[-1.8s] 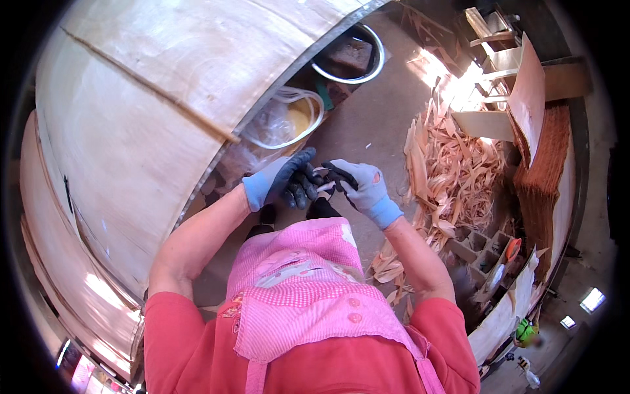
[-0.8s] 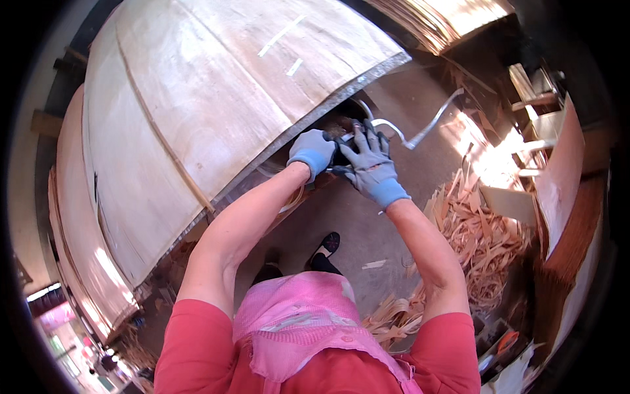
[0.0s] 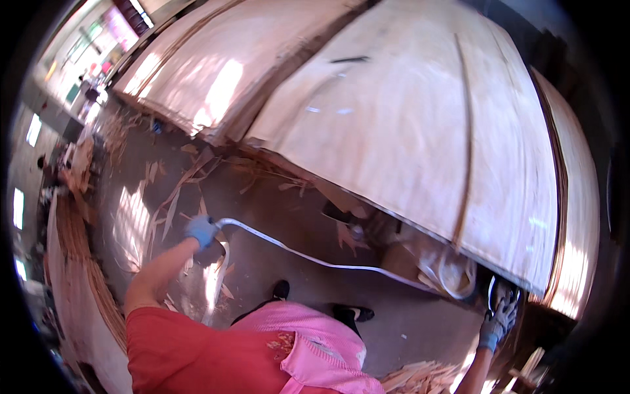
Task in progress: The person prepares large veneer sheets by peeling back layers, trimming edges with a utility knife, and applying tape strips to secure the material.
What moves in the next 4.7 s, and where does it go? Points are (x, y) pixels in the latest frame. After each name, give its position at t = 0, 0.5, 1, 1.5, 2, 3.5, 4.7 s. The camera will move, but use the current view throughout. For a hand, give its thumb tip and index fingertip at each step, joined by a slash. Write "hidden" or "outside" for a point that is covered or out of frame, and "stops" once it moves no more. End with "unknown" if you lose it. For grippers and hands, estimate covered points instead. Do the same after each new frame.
white paper tape strip: (285, 247) (183, 240) (209, 209) (193, 142) (240, 107) (321, 14) (375, 11)
left hand: (232, 228)/(229, 231) (213, 285)/(219, 282) (205, 201)/(220, 184) (183, 154)/(193, 157) (230, 115)/(237, 117) (321, 14)/(323, 17) (376, 9)/(379, 12)
right hand: (491, 312)/(504, 300) (232, 296)/(235, 278) (219, 223)/(216, 227) (191, 142)/(191, 144) (242, 100)/(242, 103) (371, 16)/(380, 11) (386, 17)/(394, 13)

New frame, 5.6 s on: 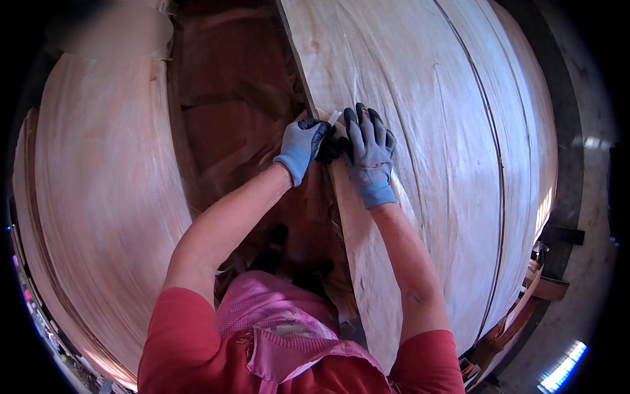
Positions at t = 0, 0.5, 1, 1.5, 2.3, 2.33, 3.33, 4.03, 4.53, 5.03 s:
white paper tape strip: (332, 120) (287, 112) (382, 172) (363, 169) (377, 232) (396, 220) (401, 299) (400, 353) (406, 340) (373, 360)
left hand: (327, 123)/(334, 127) (293, 121)/(291, 127) (381, 172)/(381, 178) (361, 166)/(353, 171) (403, 219)/(397, 223) (396, 218)/(391, 220) (399, 302)/(393, 302) (394, 356)/(390, 356) (406, 341)/(400, 342) (370, 364)/(367, 361)
right hand: (345, 143)/(350, 113) (338, 143)/(331, 121) (383, 194)/(415, 170) (381, 191)/(384, 167) (401, 239)/(412, 218) (401, 238)/(410, 217) (402, 317)/(412, 302) (405, 354)/(428, 349) (404, 350)/(413, 342) (402, 363)/(416, 358)

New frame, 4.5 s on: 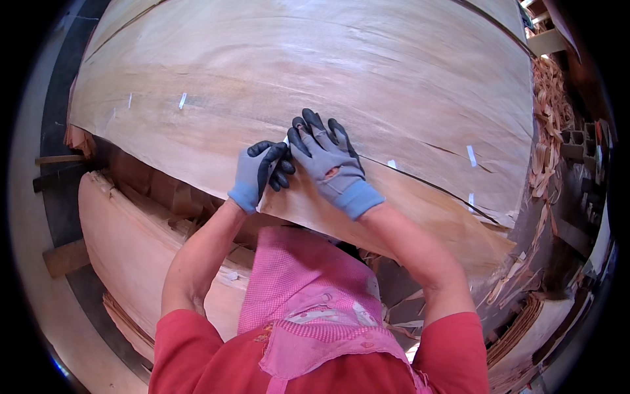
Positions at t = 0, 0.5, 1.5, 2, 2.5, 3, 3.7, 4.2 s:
white paper tape strip: (285, 144) (289, 211) (420, 186) (433, 177) (429, 183) (419, 235) (480, 233) (469, 218)
black utility knife: (330, 132) (322, 127) (330, 160) stops
left hand: (280, 144)/(288, 154) (278, 220)/(285, 219) (419, 197)/(419, 198) (428, 186)/(432, 191) (432, 194)/(422, 178) (412, 247)/(409, 244) (476, 246)/(474, 235) (468, 226)/(468, 215)
right hand: (305, 158)/(293, 135) (326, 179)/(312, 147) (450, 187)/(449, 173) (448, 189)/(442, 171) (449, 189)/(438, 173) (464, 189)/(455, 176) (494, 228)/(500, 209) (508, 222)/(517, 205)

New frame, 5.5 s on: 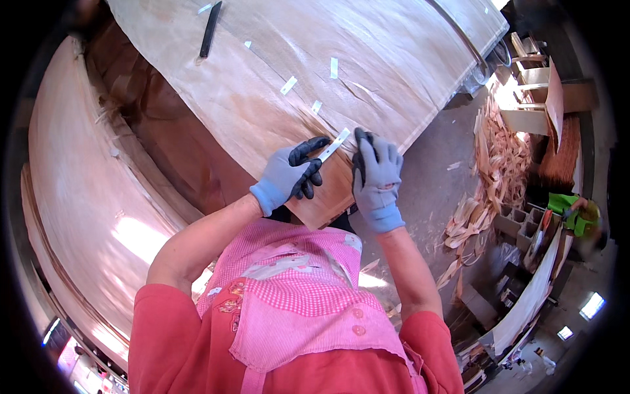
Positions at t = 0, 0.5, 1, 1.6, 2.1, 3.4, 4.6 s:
white paper tape strip: (332, 148) (322, 156) (270, 166) (218, 253) (198, 248) hidden hidden
black utility knife: (211, 30) (211, 30) (211, 30) (217, 31) (323, 37) (360, 172) (357, 198)
left hand: (320, 163)/(324, 143) (320, 165)/(324, 145) (260, 177)/(265, 170) (233, 300)/(235, 303) (230, 293)/(231, 266) (317, 185)/(333, 151) (321, 177)/(338, 154)
right hand: (360, 165)/(359, 133) (349, 173)/(331, 155) (357, 169)/(334, 151) (210, 34)/(221, 4) (346, 62)/(335, 51) (375, 199)/(371, 178) (355, 206)/(361, 189)

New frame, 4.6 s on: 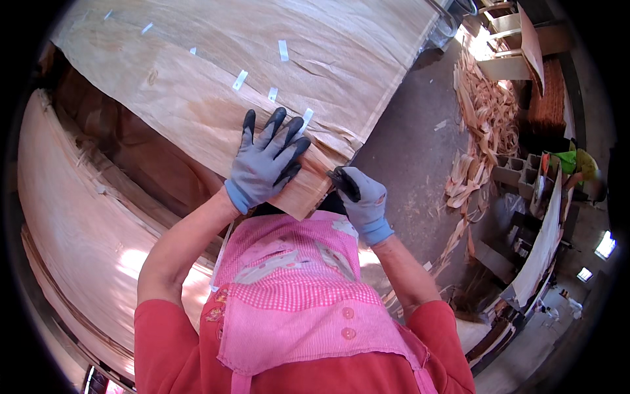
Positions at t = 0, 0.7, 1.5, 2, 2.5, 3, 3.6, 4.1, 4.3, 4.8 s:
black utility knife: (338, 178) (348, 171) (347, 183) (336, 151) (332, 153) (384, 115) (340, 84) stops
left hand: (295, 165)/(306, 137) (297, 160)/(306, 153) (312, 156)/(311, 114) (315, 157)/(310, 113) (316, 157)/(310, 114) (317, 154)/(309, 112) (316, 158)/(328, 128) (315, 156)/(326, 136) stops
right hand: (338, 187)/(340, 168) (360, 192)/(356, 169) (355, 200)/(350, 177) (357, 179)/(348, 147) (356, 178)/(338, 150) (387, 134)/(384, 129) (355, 184)/(349, 157) (353, 176)/(349, 155) (350, 169)/(347, 153) (340, 170)/(343, 158)

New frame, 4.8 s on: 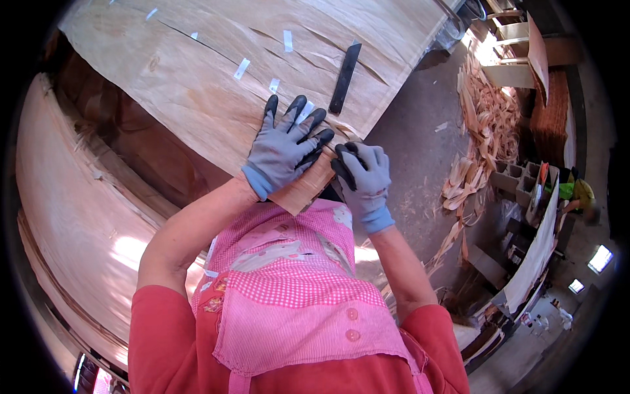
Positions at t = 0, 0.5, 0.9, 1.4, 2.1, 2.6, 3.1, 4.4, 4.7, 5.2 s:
white paper tape strip: hidden hidden (202, 259) (199, 238) (277, 174) (338, 141) (333, 150) (297, 168) (216, 194) (201, 251)
left hand: (315, 153)/(331, 132) (324, 146)/(326, 130) (262, 199)/(264, 182) (205, 277)/(208, 263) (275, 170)/(276, 174) (327, 145)/(328, 149) (322, 155)/(319, 162) (292, 177)/(294, 185) (221, 198)/(220, 201) (208, 253)/(211, 258)
right hand: (340, 165)/(344, 153) (341, 160)/(346, 147) (347, 156)/(346, 146) (348, 156)/(347, 148) (341, 160)/(348, 134) (339, 157)/(356, 130) (339, 161)/(342, 140) (340, 177)/(316, 164) (351, 172)/(327, 150) (353, 70)/(368, 42)

